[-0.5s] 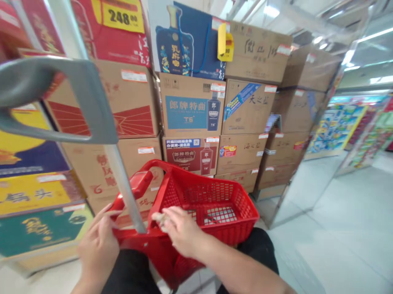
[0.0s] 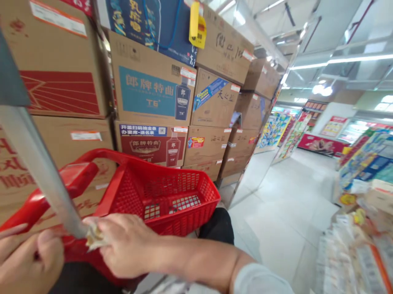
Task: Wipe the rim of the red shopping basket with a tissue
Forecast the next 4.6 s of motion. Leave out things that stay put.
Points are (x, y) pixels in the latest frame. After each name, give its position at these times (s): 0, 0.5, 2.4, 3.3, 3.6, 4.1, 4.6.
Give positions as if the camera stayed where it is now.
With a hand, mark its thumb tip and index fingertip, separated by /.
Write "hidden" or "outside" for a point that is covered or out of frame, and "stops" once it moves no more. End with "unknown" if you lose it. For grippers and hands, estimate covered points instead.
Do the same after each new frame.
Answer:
red shopping basket cart: (155, 208) (157, 209) hidden (152, 218) (155, 216) (152, 214) (156, 210)
crumpled tissue: (95, 235) (121, 232) (125, 229) (122, 230) (125, 231) (144, 227) (157, 221)
right hand: (107, 247)/(103, 218) (126, 244)/(114, 225) (136, 237)/(127, 223) (136, 239)/(122, 228) (131, 240)/(121, 230) (150, 230)/(140, 222) (161, 228)/(150, 217)

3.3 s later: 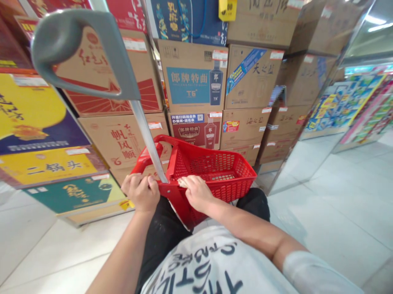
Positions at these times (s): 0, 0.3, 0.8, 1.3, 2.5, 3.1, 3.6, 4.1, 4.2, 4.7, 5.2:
red shopping basket cart: (200, 178) (201, 177) (199, 176) (202, 174) (214, 173) (223, 168) (223, 160) (228, 166) (231, 166) (233, 165) (243, 166)
crumpled tissue: (182, 182) (184, 183) (195, 184) (203, 182) (221, 184) (230, 184) (236, 175) (239, 180) (243, 182) (236, 172) (246, 176)
left hand: (153, 180)/(153, 185) (153, 179)/(153, 183) (190, 186)/(192, 176) (197, 177)/(194, 168) (211, 180)/(208, 184) (219, 176)/(217, 179) unknown
right hand: (191, 189)/(182, 181) (188, 189)/(182, 182) (199, 187)/(192, 180) (206, 187)/(198, 179) (226, 187)/(221, 183) (232, 183)/(228, 181) (235, 176)/(235, 177) (240, 185)/(240, 181) (244, 188)/(244, 184) (240, 177)/(238, 171) (247, 182)/(243, 172)

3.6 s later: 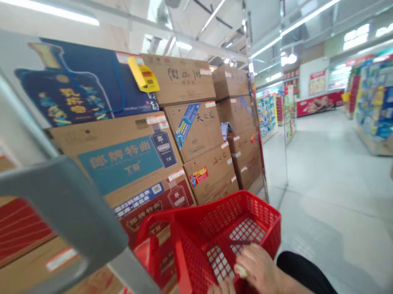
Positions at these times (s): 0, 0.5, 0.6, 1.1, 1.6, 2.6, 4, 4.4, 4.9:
red shopping basket cart: (212, 249) (223, 257) (228, 264) (230, 259) (243, 252) (244, 267) (243, 271) stops
crumpled tissue: (241, 270) (250, 279) (257, 283) (239, 269) (254, 264) (246, 267) (247, 278) (259, 270) (264, 268)
right hand: (241, 274)/(240, 275) (254, 290)/(252, 280) outside/(260, 284) (249, 278)/(241, 265) (261, 278)/(247, 260) (263, 279)/(247, 261) (264, 291)/(243, 266) (270, 278)/(251, 262) (271, 277)/(255, 262)

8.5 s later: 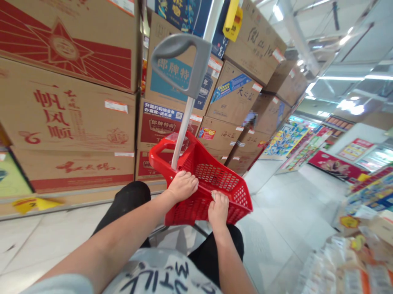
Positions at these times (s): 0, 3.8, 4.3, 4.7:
red shopping basket cart: (201, 183) (202, 174) (196, 180) (196, 179)
crumpled tissue: (214, 194) (208, 189) (202, 192) (198, 189)
left hand: (198, 182)/(194, 184) (205, 189)/(209, 182) (196, 184)/(194, 187) (196, 184)/(193, 186)
right hand: (218, 201)/(215, 191) (210, 197)/(210, 186) (208, 196)/(205, 183) (202, 188)/(199, 181)

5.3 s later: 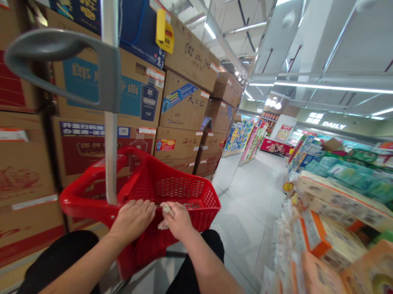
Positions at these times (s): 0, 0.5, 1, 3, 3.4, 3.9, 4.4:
red shopping basket cart: (154, 203) (152, 202) (156, 206) (162, 209) (162, 212) stops
crumpled tissue: (165, 215) (165, 211) (164, 212) hidden (160, 223) (171, 223) (173, 219)
left hand: (154, 208)/(150, 210) (153, 208)/(150, 209) (153, 209)/(148, 214) (150, 215)/(144, 219) (149, 217)/(143, 220) stops
right hand: (164, 212)/(163, 202) (167, 204)/(164, 207) (165, 210)/(162, 203) unknown

